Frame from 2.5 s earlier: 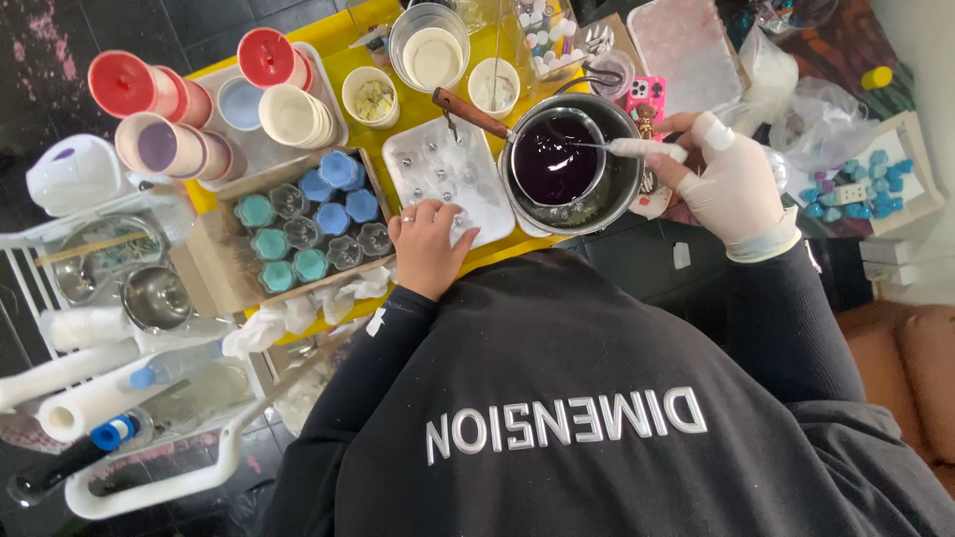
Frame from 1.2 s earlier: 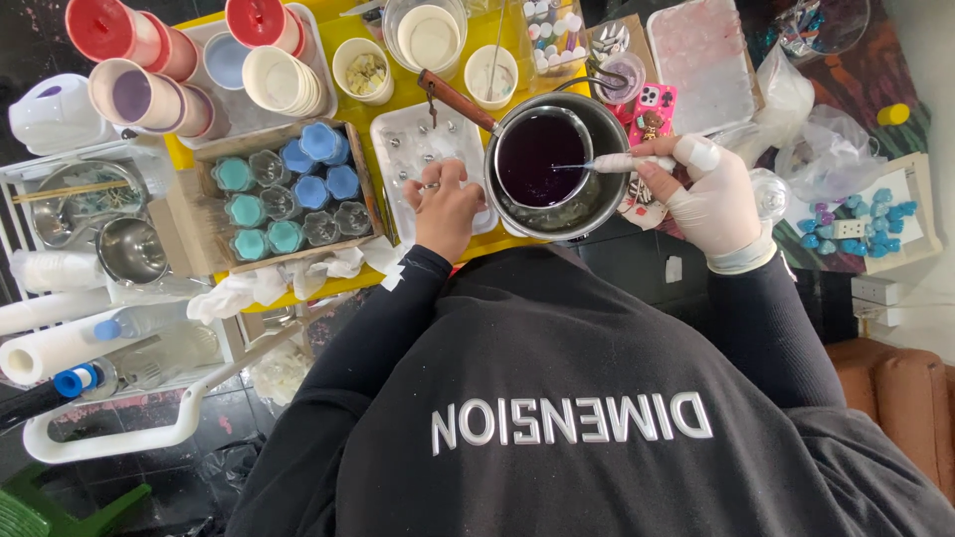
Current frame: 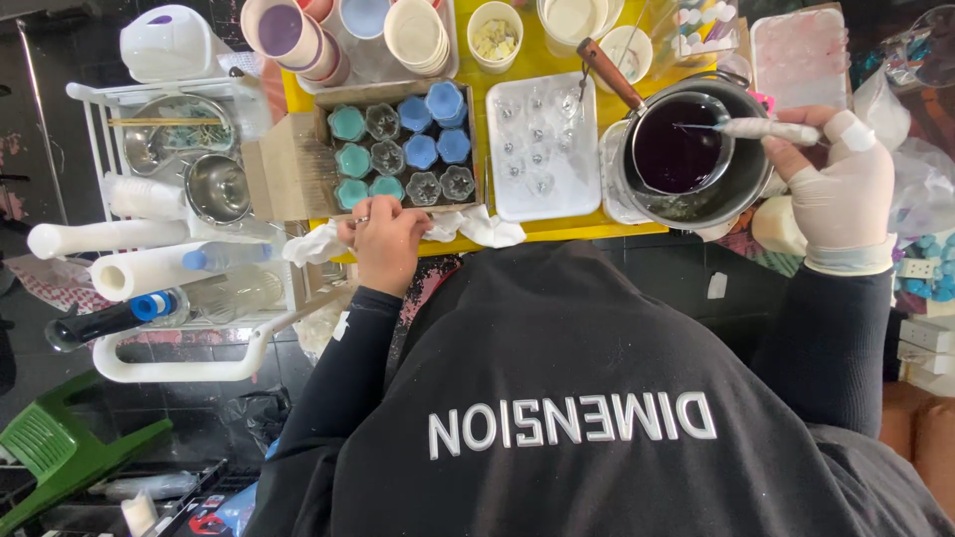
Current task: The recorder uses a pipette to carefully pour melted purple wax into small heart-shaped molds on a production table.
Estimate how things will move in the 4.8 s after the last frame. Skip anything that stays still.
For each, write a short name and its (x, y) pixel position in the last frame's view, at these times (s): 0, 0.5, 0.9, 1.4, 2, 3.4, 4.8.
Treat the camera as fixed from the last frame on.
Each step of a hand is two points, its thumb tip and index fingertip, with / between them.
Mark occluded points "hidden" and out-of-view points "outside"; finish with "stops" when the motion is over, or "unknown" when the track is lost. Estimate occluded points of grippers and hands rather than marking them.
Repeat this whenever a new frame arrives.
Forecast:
metal spoon with white wrapped handle: (737, 128) (737, 133) (757, 148) (729, 152) (745, 176) (748, 181) (742, 164)
left hand: (428, 226)/(423, 227) (418, 217)/(416, 215) (411, 221)/(414, 217) (494, 193)/(499, 187) (526, 214)/(507, 168) (523, 197)/(513, 175) (535, 195)/(534, 160)
right hand: (767, 143)/(782, 126) (767, 157)/(783, 132) (795, 154)/(807, 151) (755, 162)/(760, 154) (785, 174)/(781, 180) (783, 194)/(784, 193) (766, 181)/(775, 178)

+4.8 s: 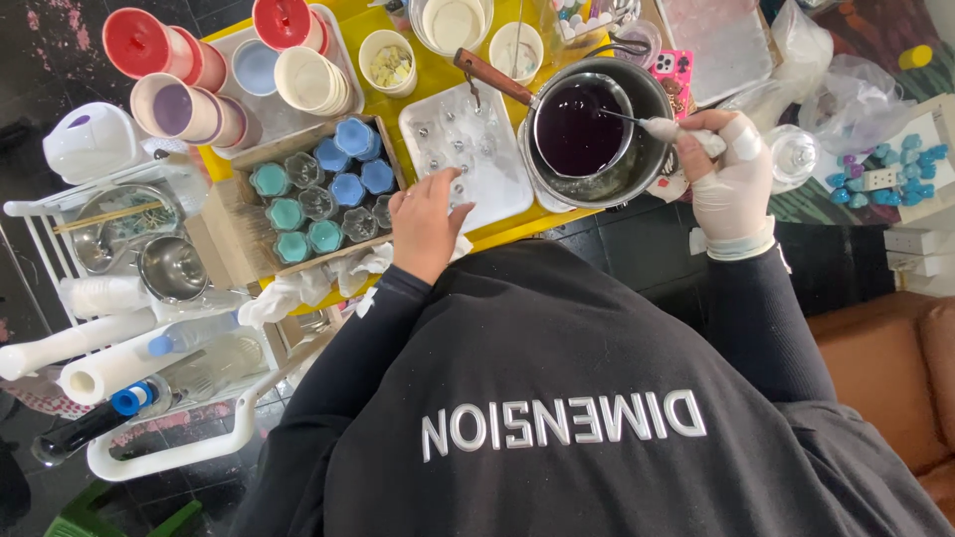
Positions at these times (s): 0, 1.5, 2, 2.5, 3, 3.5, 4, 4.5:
metal spoon with white wrapped handle: (654, 127) (664, 128) (672, 131) (656, 137) stops
small clear heart-shaped mold: (472, 185) (485, 180) (444, 195) (459, 195) (487, 209) (498, 215) (500, 219) (490, 219)
left hand: (470, 208)/(457, 175) (503, 194)/(490, 154) (460, 209)/(441, 172) (476, 217)/(450, 178) (493, 233)/(499, 205) (499, 250)/(507, 223) (500, 247)/(505, 222) (498, 239)/(483, 199)
right hand: (680, 138)/(689, 132) (699, 134)/(700, 127) (734, 124)/(723, 126) (697, 134)/(695, 131) (713, 126)/(705, 126) (714, 131)/(707, 132) (719, 132)/(713, 128) (711, 129)/(703, 140)

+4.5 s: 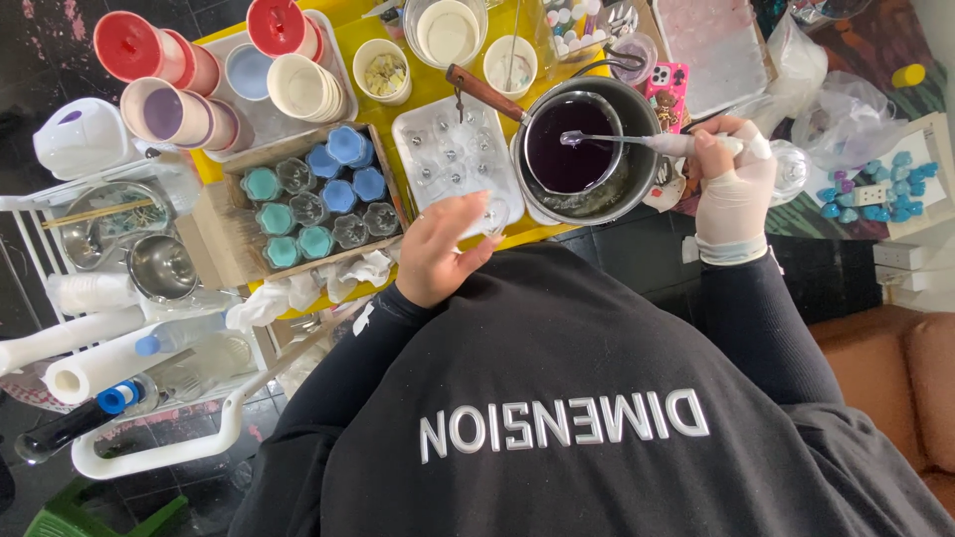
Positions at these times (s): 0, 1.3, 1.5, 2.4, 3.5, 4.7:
small clear heart-shaped mold: (488, 218) (522, 168) (530, 169) (524, 167) (513, 166) (520, 161)
left hand: (496, 238)/(481, 199) (530, 195)/(508, 158) (541, 197)/(517, 161) (534, 196)/(510, 159) (524, 192)/(498, 156) (531, 189)/(508, 151)
right hand: (706, 133)/(697, 143) (726, 110)/(721, 112) (717, 116)/(714, 114) (706, 152)/(710, 166) (704, 113)/(699, 109) (700, 158)/(707, 157)

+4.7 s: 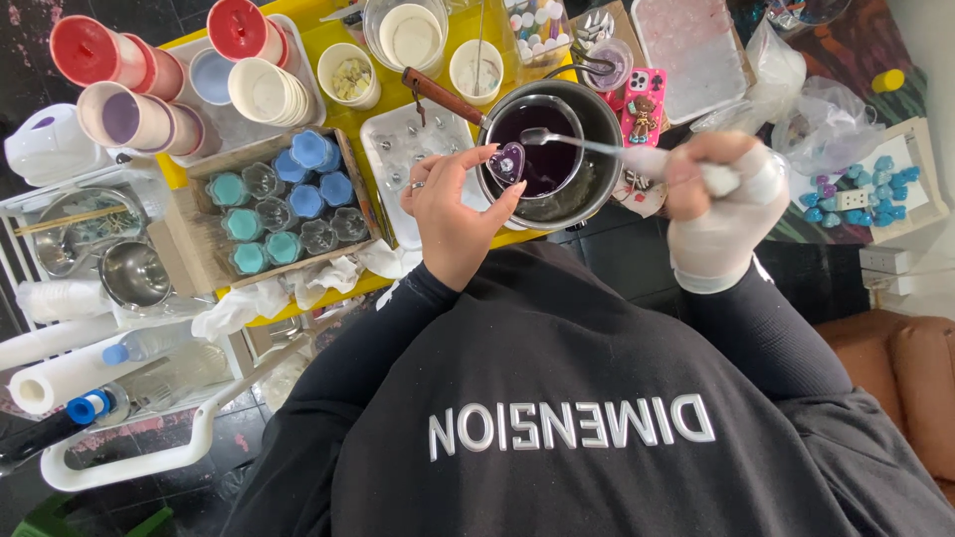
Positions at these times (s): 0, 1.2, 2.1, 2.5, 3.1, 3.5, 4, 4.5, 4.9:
metal spoon with white wrapped handle: (630, 155) (650, 140) (627, 171) (645, 157) (637, 146) (668, 143) (656, 162) (638, 171) (652, 147)
small clear heart-shaped mold: (506, 163) (526, 152) (532, 152) (532, 161) (524, 166) (542, 155) (550, 153) (540, 153) (531, 155)
left hand: (517, 190)/(493, 152) (535, 179)/(513, 140) (540, 181)/(519, 140) (539, 190)/(519, 147) (529, 193)/(511, 152) (550, 183)/(532, 144) (557, 182)/(539, 140) (549, 182)/(528, 141) (541, 186)/(521, 144)
right hand: (682, 159)/(689, 158) (711, 129)/(706, 129) (658, 184)/(671, 191) (686, 156)/(690, 160) (687, 136)/(684, 135) (729, 132)/(728, 134) (702, 161)/(703, 177) (676, 182)/(683, 197) (695, 141)/(692, 144)

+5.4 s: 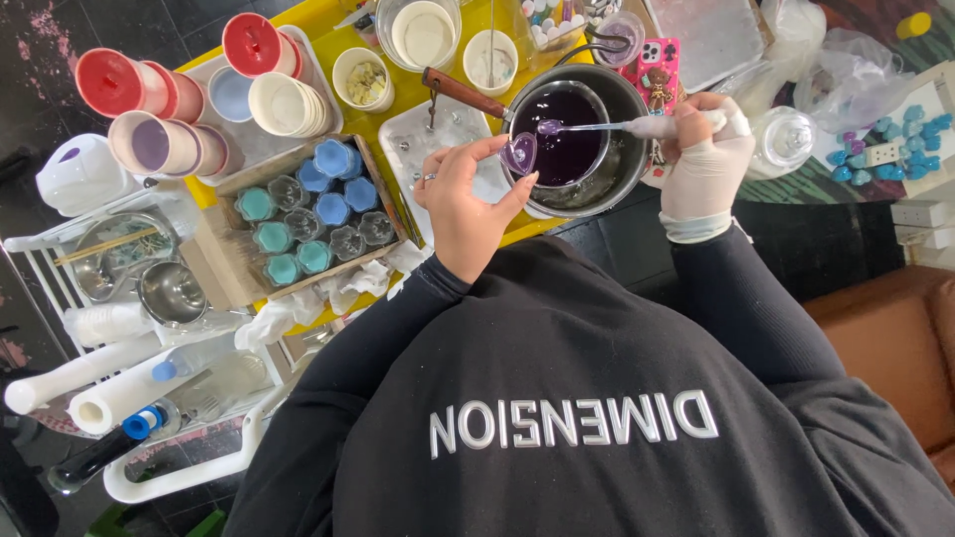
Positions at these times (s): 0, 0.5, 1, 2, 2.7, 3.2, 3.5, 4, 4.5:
metal spoon with white wrapped handle: (634, 127) (665, 126) (638, 155) (633, 129) (654, 131) (640, 158) (635, 171) (658, 136) (632, 132)
left hand: (531, 183)/(504, 146) (548, 176)/(524, 135) (549, 177)/(525, 137) (537, 191)/(510, 153) (541, 191)/(516, 152) (545, 189)/(520, 150) (543, 190)/(518, 149) (537, 189)/(511, 152) (536, 191)/(509, 152)
right hand: (687, 107)/(682, 107) (731, 110)/(722, 118) (689, 160)/(693, 170) (670, 113)/(668, 109) (717, 106)/(710, 114) (694, 152)/(694, 165) (686, 173)/(690, 184) (712, 130)/(709, 143) (682, 111)/(678, 111)

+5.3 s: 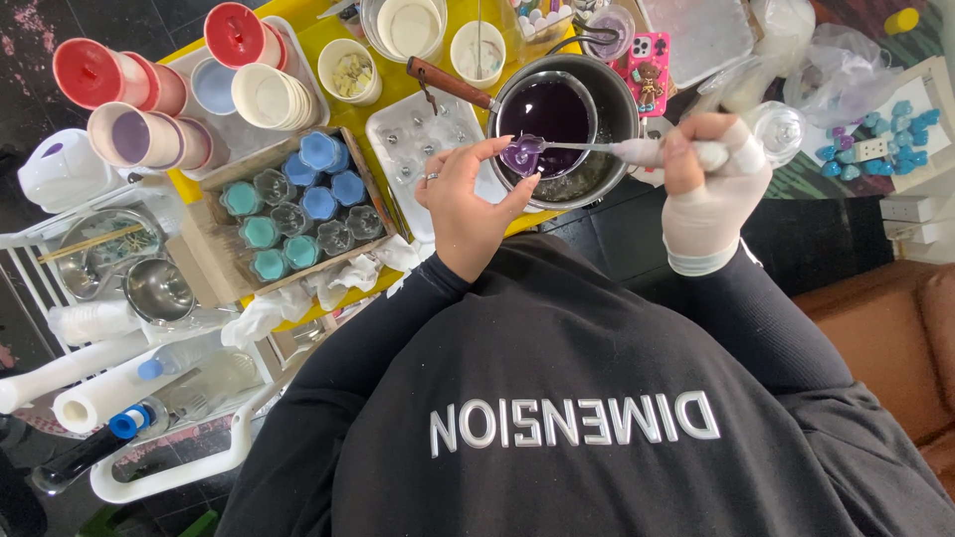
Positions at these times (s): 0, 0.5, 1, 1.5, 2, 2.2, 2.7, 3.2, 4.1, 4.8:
metal spoon with white wrapped handle: (621, 149) (601, 167) (643, 133) (619, 127) (630, 124) (635, 127) (607, 160) (620, 153) (631, 123) (610, 162)
right hand: (677, 135)/(676, 136) (640, 171)/(654, 178) (701, 121)/(697, 127) (668, 108)/(666, 112) (686, 105)/(684, 104) (701, 106)/(696, 107) (656, 164)/(661, 174) (676, 157)/(682, 164) (692, 104)/(692, 99) (654, 162)/(664, 174)

